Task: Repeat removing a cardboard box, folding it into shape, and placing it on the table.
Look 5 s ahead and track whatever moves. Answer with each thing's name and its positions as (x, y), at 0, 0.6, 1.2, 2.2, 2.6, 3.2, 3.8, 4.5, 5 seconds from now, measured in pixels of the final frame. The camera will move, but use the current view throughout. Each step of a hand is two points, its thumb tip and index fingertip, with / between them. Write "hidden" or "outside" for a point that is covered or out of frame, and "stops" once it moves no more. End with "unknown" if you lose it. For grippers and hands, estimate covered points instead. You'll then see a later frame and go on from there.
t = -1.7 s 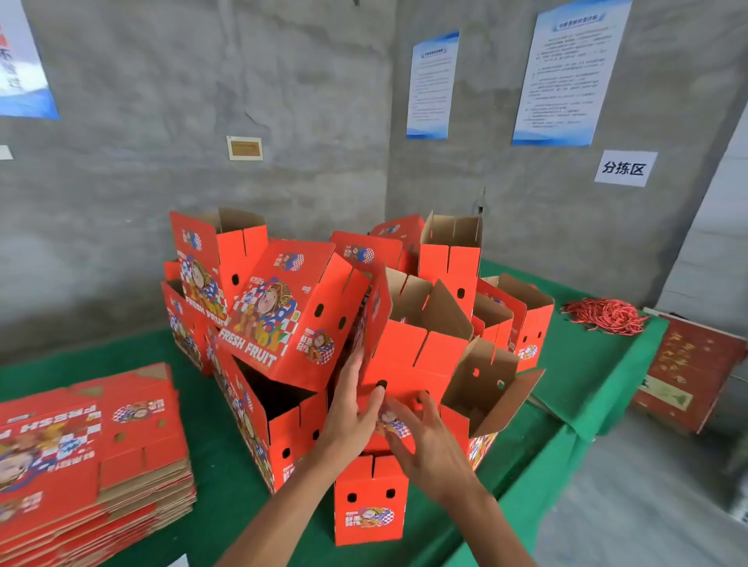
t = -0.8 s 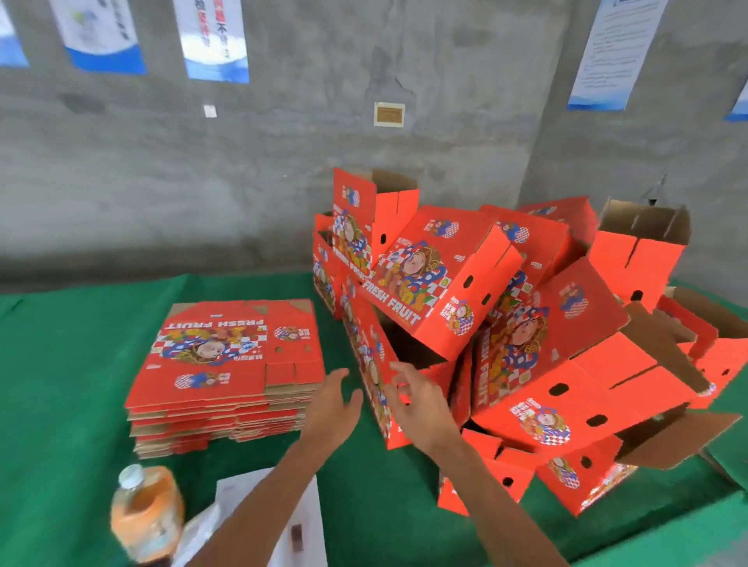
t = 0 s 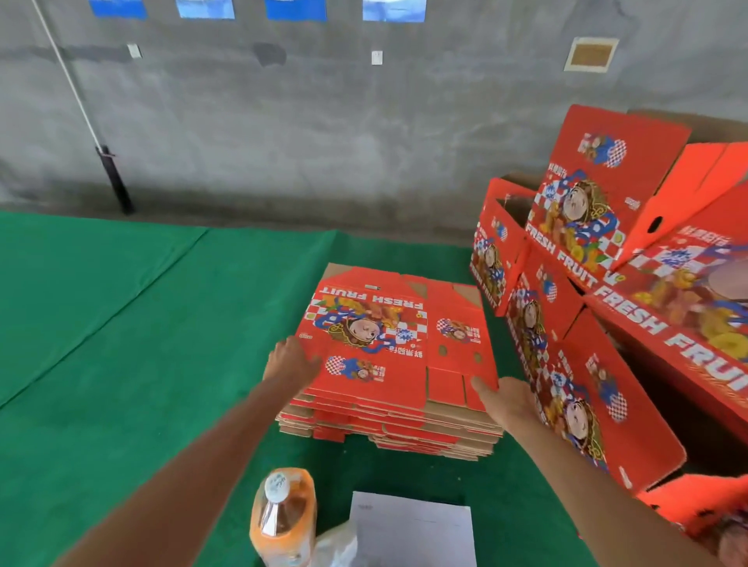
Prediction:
red cardboard fruit box: (392, 337) (419, 302) (545, 495) outside outside outside outside outside outside
left hand: (321, 353)/(299, 346) (289, 336)/(281, 330) (503, 519)/(468, 448) outside outside outside/(585, 518) outside outside outside
right hand: (474, 377)/(492, 407) (588, 356)/(587, 353) outside outside outside outside outside outside outside

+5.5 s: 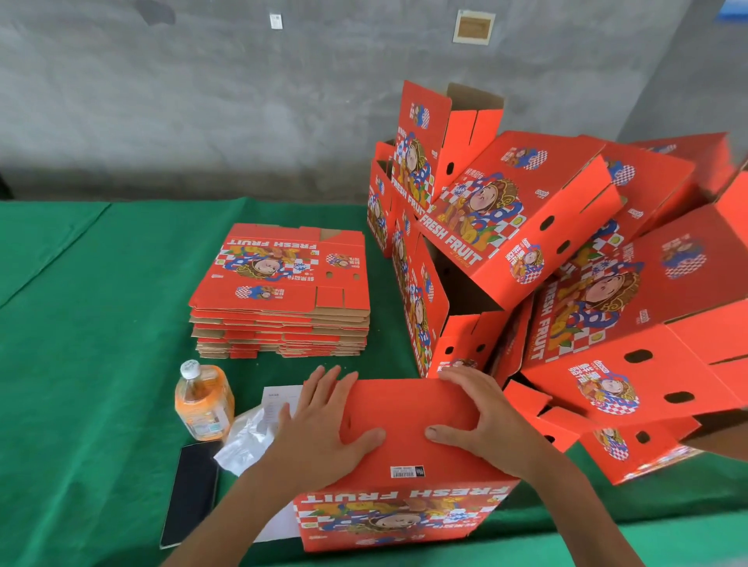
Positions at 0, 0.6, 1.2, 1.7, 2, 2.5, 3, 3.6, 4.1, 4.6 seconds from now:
red cardboard fruit box: (400, 465) (395, 465) (395, 466) (392, 472) (393, 469) (387, 470) (382, 471) (379, 473) (366, 451) (346, 439)
left hand: (385, 423)/(358, 364) (373, 406)/(355, 354) (356, 378)/(320, 389) (409, 426)/(393, 356) (409, 420)/(406, 378) (402, 416)/(389, 368) (402, 408)/(385, 363) (397, 417)/(383, 371) (376, 392)/(361, 351) (343, 383)/(334, 346)
right hand: (428, 433)/(433, 374) (414, 409)/(435, 352) (485, 391)/(459, 422) (469, 397)/(453, 423) (472, 398)/(455, 419) (471, 424)/(469, 449) (468, 436)/(471, 486) (458, 406)/(464, 455) (442, 402)/(451, 439) (426, 386)/(428, 416)

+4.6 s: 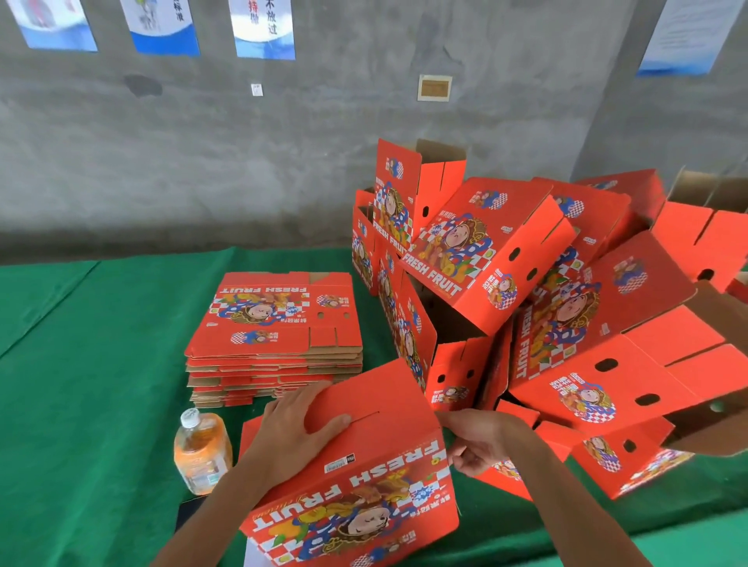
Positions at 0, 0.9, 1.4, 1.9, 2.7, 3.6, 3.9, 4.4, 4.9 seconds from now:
red cardboard fruit box: (351, 470) (341, 280) (507, 125) outside outside (728, 281) (709, 262) stops
left hand: (345, 414)/(332, 381) (325, 315)/(294, 265) (528, 157)/(475, 85) outside outside outside outside outside (726, 401)/(709, 381)
right hand: (422, 412)/(426, 442) (352, 314)/(339, 280) (549, 187)/(544, 138) outside outside outside outside outside outside/(700, 378)

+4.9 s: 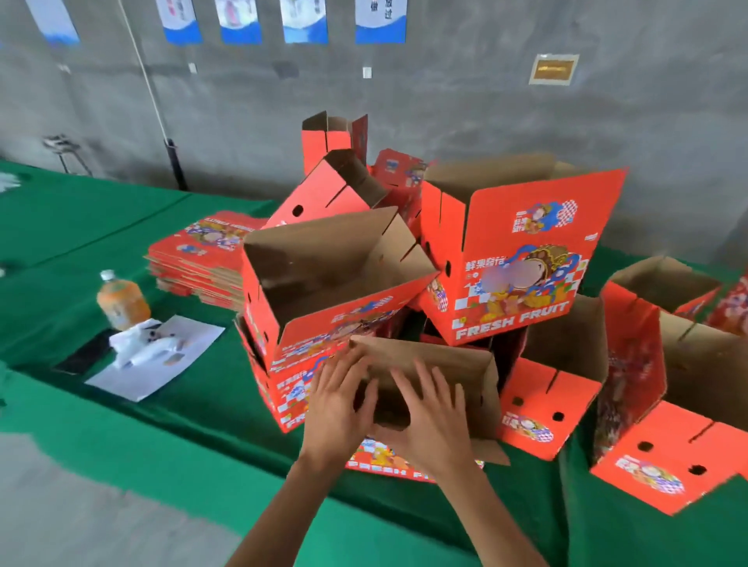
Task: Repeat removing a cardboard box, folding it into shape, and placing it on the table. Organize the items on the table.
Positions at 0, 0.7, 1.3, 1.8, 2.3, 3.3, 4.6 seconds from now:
red cardboard fruit box: (327, 286) (327, 286) (332, 266) (323, 275) (324, 278) (324, 278) hidden
red cardboard fruit box: (427, 403) (416, 389) (418, 375) (408, 372) (378, 372) hidden hidden
red cardboard fruit box: (286, 386) (301, 373) (308, 357) (286, 359) (252, 351) hidden hidden
orange drink bottle: (123, 302) (123, 302) (123, 302) (123, 302) (123, 302) (123, 302) (41, 270)
white controllers with tissue: (145, 344) (145, 344) (145, 344) (145, 344) (145, 344) (145, 344) (124, 329)
left hand: (371, 382)/(367, 358) (311, 391)/(266, 356) (309, 379)/(277, 349) (304, 380)/(287, 359) (211, 340)/(212, 335) (124, 300)/(86, 295) (58, 267)/(21, 255)
right hand: (366, 422)/(393, 365) (369, 466)/(366, 398) (381, 463)/(375, 391) (328, 403)/(365, 372) (209, 349)/(214, 330) (129, 325)/(169, 318) (110, 313)/(147, 300)

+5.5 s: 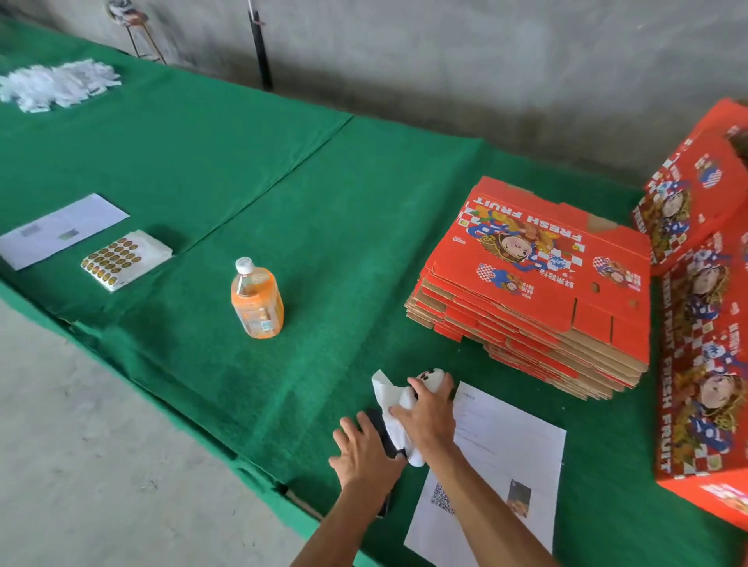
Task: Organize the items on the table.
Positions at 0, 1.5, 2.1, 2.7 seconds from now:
white controllers with tissue: (407, 412) (293, 341) stops
black smartphone: (376, 462) (267, 361) stops
printed white paper sheet: (491, 482) (491, 482) (496, 488) (399, 408)
left hand: (407, 452)/(364, 420) (373, 331)/(373, 324) (482, 457)/(447, 426) (358, 377)/(360, 384)
right hand: (390, 407)/(411, 380) (382, 324)/(385, 319) (518, 455)/(566, 469) (444, 384)/(442, 390)

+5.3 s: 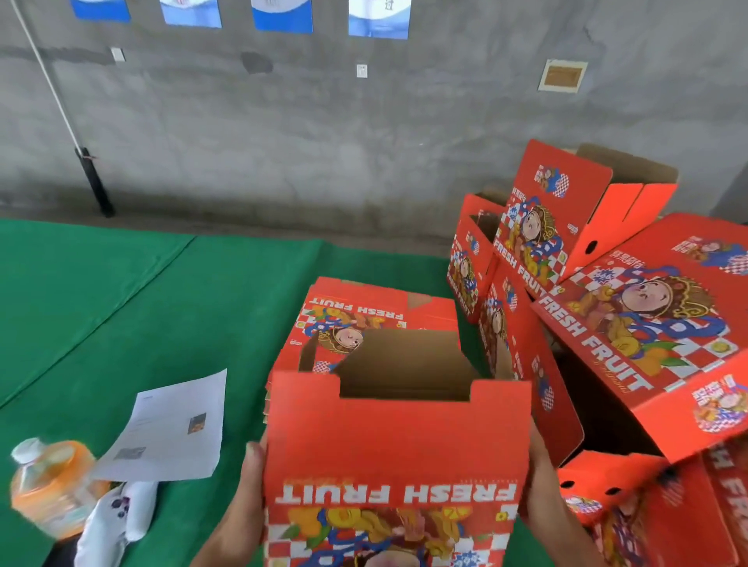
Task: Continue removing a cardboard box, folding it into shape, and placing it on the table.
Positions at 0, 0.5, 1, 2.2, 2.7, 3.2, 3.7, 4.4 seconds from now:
red cardboard fruit box: (397, 462) (407, 503) (415, 504) (417, 488) (416, 473) (409, 467) (405, 482) (404, 486)
left hand: (250, 442)/(311, 411) (343, 440)/(346, 377) (320, 533)/(313, 505) (357, 427)/(356, 362) (392, 429)/(393, 384) (367, 418)/(363, 345) (401, 435)/(404, 401) (416, 432)/(373, 381)
right hand: (504, 415)/(479, 400) (502, 431)/(496, 399) (518, 419)/(508, 395) (513, 421)/(509, 398) (498, 442)/(504, 388) (461, 425)/(467, 395) (451, 431)/(449, 404) (499, 413)/(478, 446)

